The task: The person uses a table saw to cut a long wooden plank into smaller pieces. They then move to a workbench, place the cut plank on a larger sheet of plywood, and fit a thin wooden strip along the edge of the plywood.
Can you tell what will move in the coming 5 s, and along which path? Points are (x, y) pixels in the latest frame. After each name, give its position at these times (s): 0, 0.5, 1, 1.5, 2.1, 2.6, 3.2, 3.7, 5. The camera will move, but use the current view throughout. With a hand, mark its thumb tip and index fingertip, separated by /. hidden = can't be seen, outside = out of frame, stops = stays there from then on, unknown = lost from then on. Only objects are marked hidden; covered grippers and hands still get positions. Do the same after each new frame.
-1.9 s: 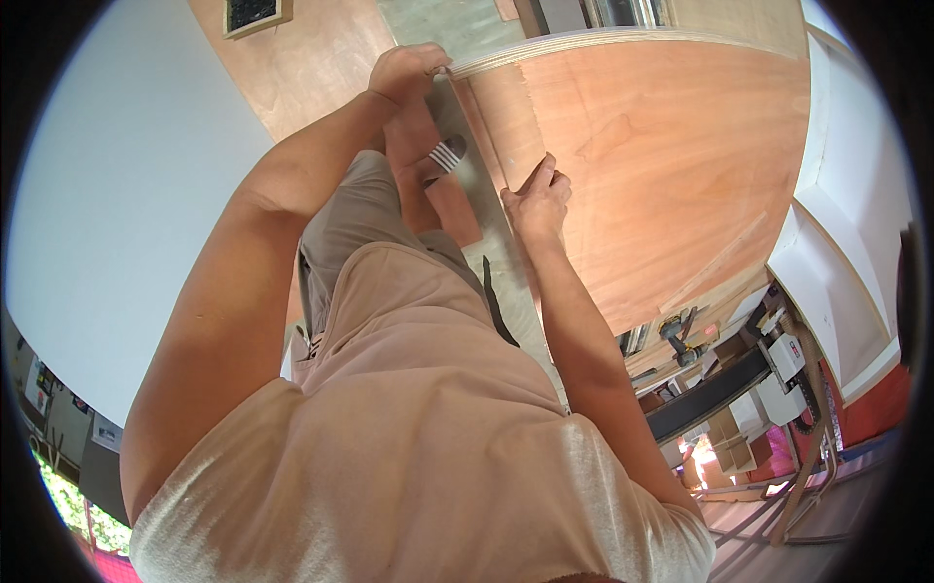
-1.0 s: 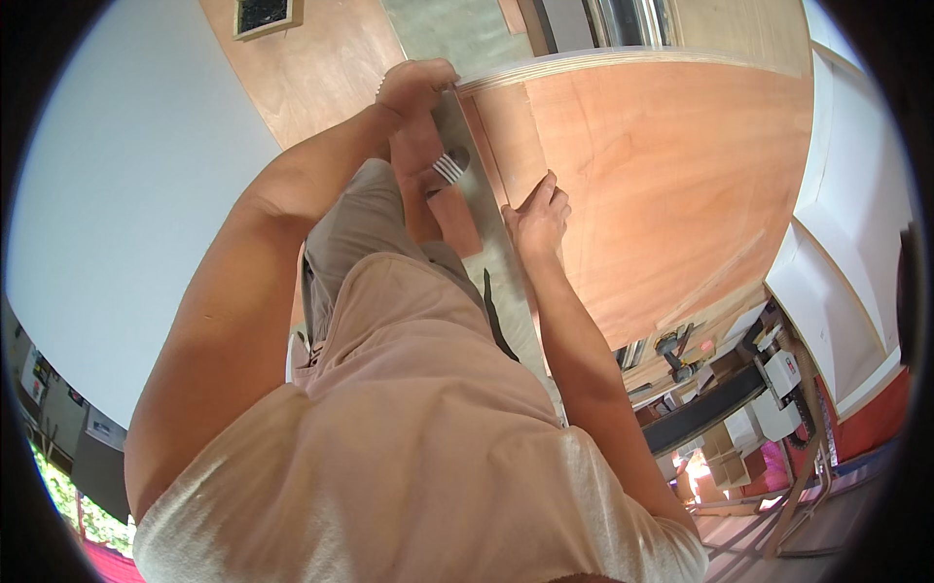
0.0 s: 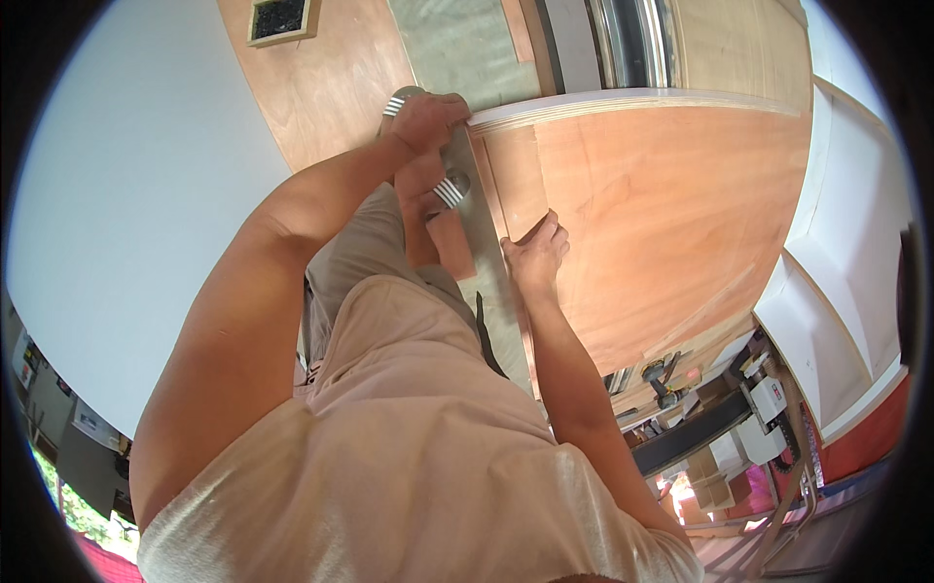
white-faced plywood strip: (645, 96) (644, 99) (641, 98) (644, 97) (644, 97) (651, 98) (668, 96) (754, 268) (578, 460)
left hand: (454, 121)/(463, 117) (453, 119)/(461, 115) (454, 112)/(462, 108) (453, 108)/(454, 108) (452, 117)/(463, 113) (454, 124)/(467, 125) (492, 154)/(494, 102) (506, 315)/(546, 242) (509, 365)/(545, 361)
right hand: (507, 245)/(553, 211) (508, 243)/(555, 210) (511, 254)/(557, 224) (512, 253)/(554, 226) (508, 259)/(562, 223) (603, 130)/(616, 149) (602, 98)/(614, 112) (667, 264)/(684, 260) (510, 459)/(511, 458)

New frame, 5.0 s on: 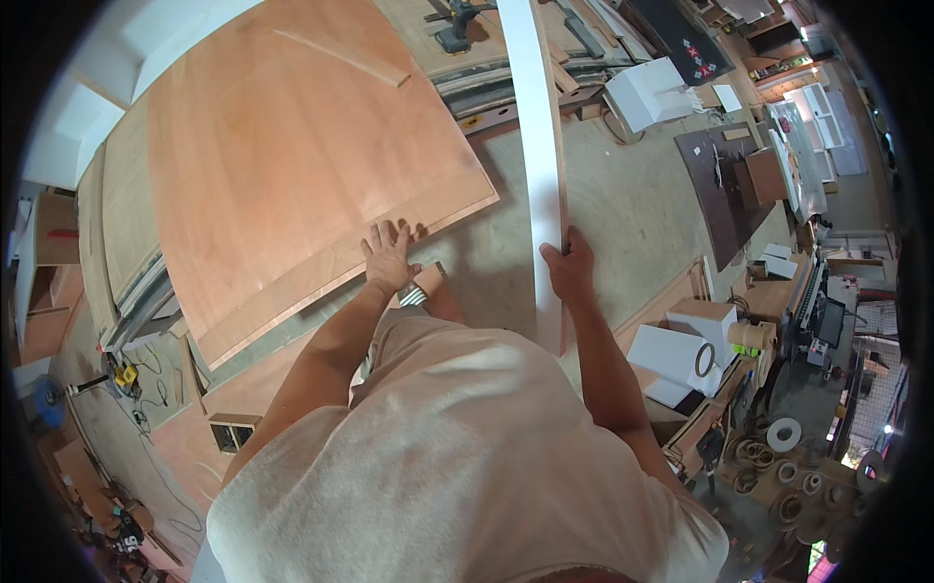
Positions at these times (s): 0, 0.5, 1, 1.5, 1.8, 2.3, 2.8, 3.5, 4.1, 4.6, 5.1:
white-faced plywood strip: (539, 124) (505, 96) (476, 95) (453, 101) (455, 102) (479, 100) (471, 110) (480, 105) (461, 85) (435, 60) (419, 42)
left hand: (418, 267)/(404, 225) (427, 263)/(412, 223) (416, 263)/(399, 233) (407, 260)/(398, 236) (408, 252)/(395, 235) (405, 253)/(396, 236) (404, 251)/(396, 235) (403, 258)/(392, 236) (412, 260)/(397, 236) (421, 244)/(403, 215) (407, 242)/(398, 222)
right hand: (546, 246)/(553, 241) (514, 168)/(518, 160) (467, 134)/(470, 127) (444, 133)/(448, 124) (441, 131)/(447, 122) (481, 211)/(482, 206) (488, 221)/(487, 213) (490, 228)/(484, 211) (476, 203)/(476, 187) (474, 155)/(471, 137) (456, 111)/(455, 103)

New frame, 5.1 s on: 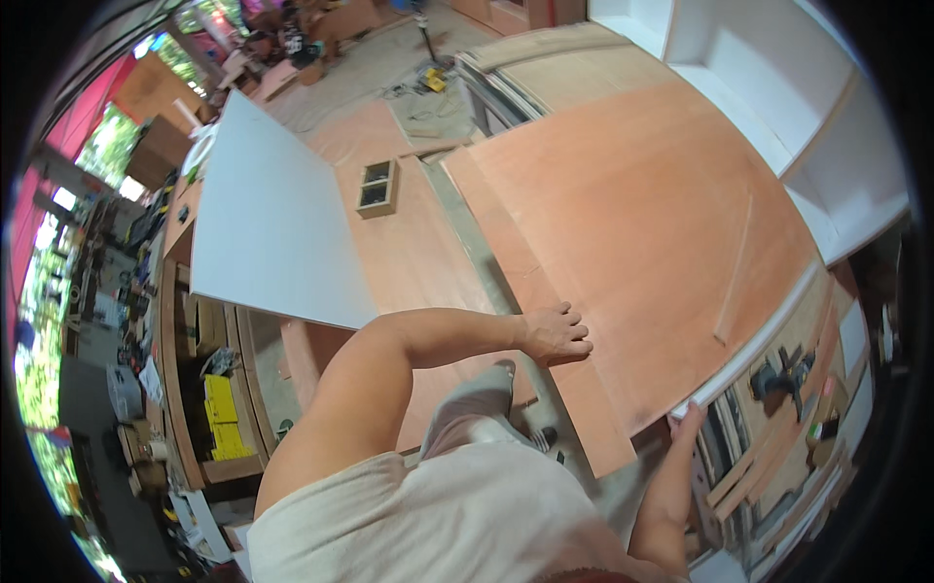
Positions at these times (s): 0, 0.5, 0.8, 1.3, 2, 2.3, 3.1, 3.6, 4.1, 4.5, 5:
white-faced plywood strip: (759, 344) (762, 343) (755, 349) (767, 315) hidden hidden hidden hidden hidden hidden hidden
long brown wooden plank: (537, 299) (443, 80) (288, 159) (277, 201) (349, 58) (407, 53) (426, 35) (382, 0) (324, 9) (301, 22) (263, 45)
left hand: (561, 357)/(581, 345) (482, 136)/(418, 79) (331, 168)/(278, 153) (308, 210)/(285, 186) (284, 49)/(300, 46) (210, 40)/(271, 5) (324, 93)/(337, 101) (326, 78)/(328, 82) (313, 26)/(309, 26) (297, 40)/(297, 48) (254, 62)/(254, 67)
right hand: (692, 400)/(700, 398) (683, 388)/(692, 385) (685, 388)/(683, 395) (630, 324)/(657, 304) (362, 110)/(371, 100) (394, 59)/(400, 47) (422, 43)/(432, 36) (374, 2)/outside (316, 8)/(324, 3) (291, 21)/(291, 22) (289, 43)/(286, 44)

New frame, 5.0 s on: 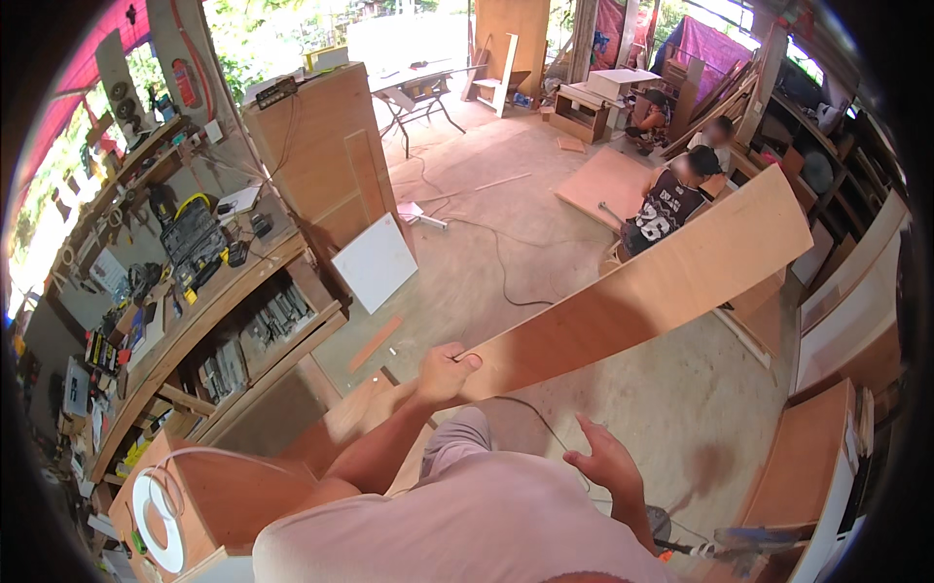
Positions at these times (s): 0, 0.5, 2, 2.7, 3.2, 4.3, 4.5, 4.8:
long brown wooden plank: (562, 338) (557, 213) (511, 76) (495, 86) (478, 84) (474, 81) (471, 77) (480, 75)
short brown wooden offcut: hidden hidden (389, 74) (389, 74) (389, 74) (389, 75) (387, 77) (373, 84)
left hand: (478, 360)/(463, 368) (518, 217)/(505, 229) (512, 104)/(512, 109) (459, 131)/(454, 139) (436, 106)/(432, 112) (389, 86)/(380, 84) (384, 87)/(374, 86) (370, 93)/(361, 92)
right hand: (569, 460)/(583, 418) (567, 287)/(577, 266) (551, 107)/(554, 93) (525, 91)/(523, 81) (509, 83)/(505, 73) (497, 67)/(491, 62) (493, 60)/(487, 56) (502, 58)/(496, 53)

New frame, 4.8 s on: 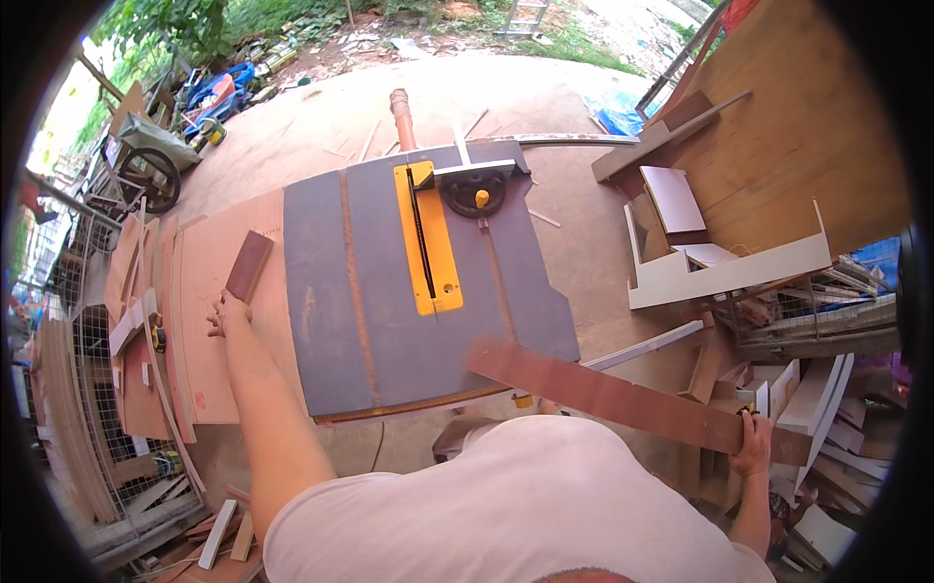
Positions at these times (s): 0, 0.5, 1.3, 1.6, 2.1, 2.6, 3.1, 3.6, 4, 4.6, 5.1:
long brown wooden plank: (642, 408) (676, 329) (654, 257) (649, 253) (682, 222) (631, 246) (631, 255) (606, 308) (607, 308) (601, 309) (566, 322)
short brown wooden offcut: (247, 268) (236, 293) stops
black miter gauge with yellow knob: (473, 189) (473, 184) (501, 352) (470, 224) (496, 310) (494, 292) (509, 369) (520, 383) stops
left hand: (244, 300)/(222, 282) (510, 175)/(486, 155) (530, 329)/(525, 327) (502, 205)/(496, 200) (525, 288)/(518, 281) (524, 271)/(516, 261) (542, 337)/(534, 329) (551, 361)/(525, 314) (541, 366)/(513, 322) (538, 350)/(516, 310) (509, 387)/(505, 378)
right hand: (734, 445)/(748, 411) (746, 400)/(757, 372) (726, 337)/(732, 308) (728, 341)/(737, 313) (734, 353)/(748, 324) (714, 329)/(720, 300) (712, 313)/(715, 284) (676, 301)/(672, 274) (668, 303)/(662, 269) (541, 349)/(520, 319) (567, 333)/(542, 300)

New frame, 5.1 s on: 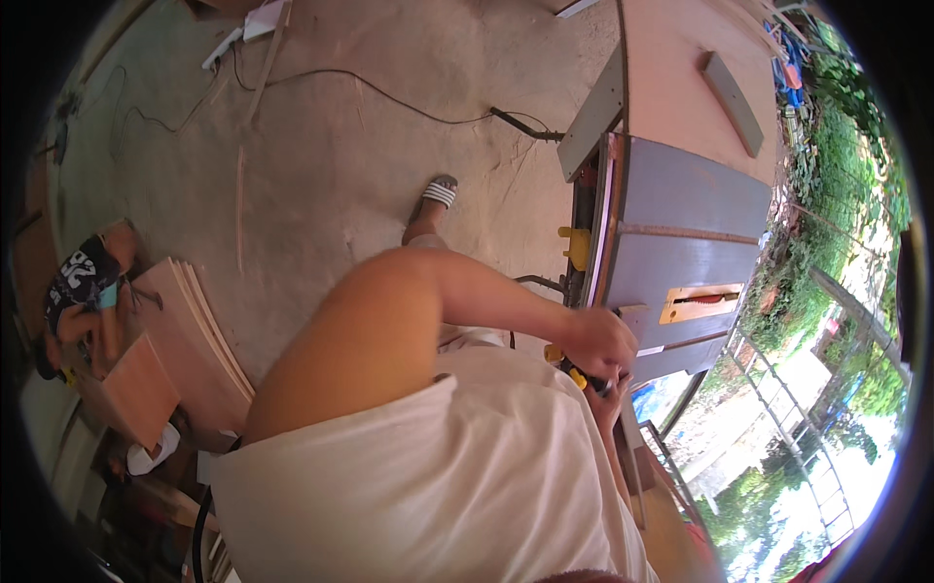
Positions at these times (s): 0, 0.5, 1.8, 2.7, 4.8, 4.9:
long brown wooden plank: (628, 408) (626, 402) (599, 406) (598, 408) (626, 403) (627, 403)
black miter gauge with yellow knob: (590, 372) (590, 372) (584, 363) (586, 366) (620, 357) (621, 356)
left hand: (608, 369)/(612, 363) (593, 207)/(598, 206) (570, 368)/(616, 357) (578, 364)/(612, 348) (618, 357)/(647, 341) (619, 357)/(648, 341)
right hand: (585, 385)/(614, 366) (588, 405)/(612, 381) (567, 368)/(598, 352) (581, 362)/(602, 354) (621, 350)/(637, 345) (622, 350)/(638, 345)

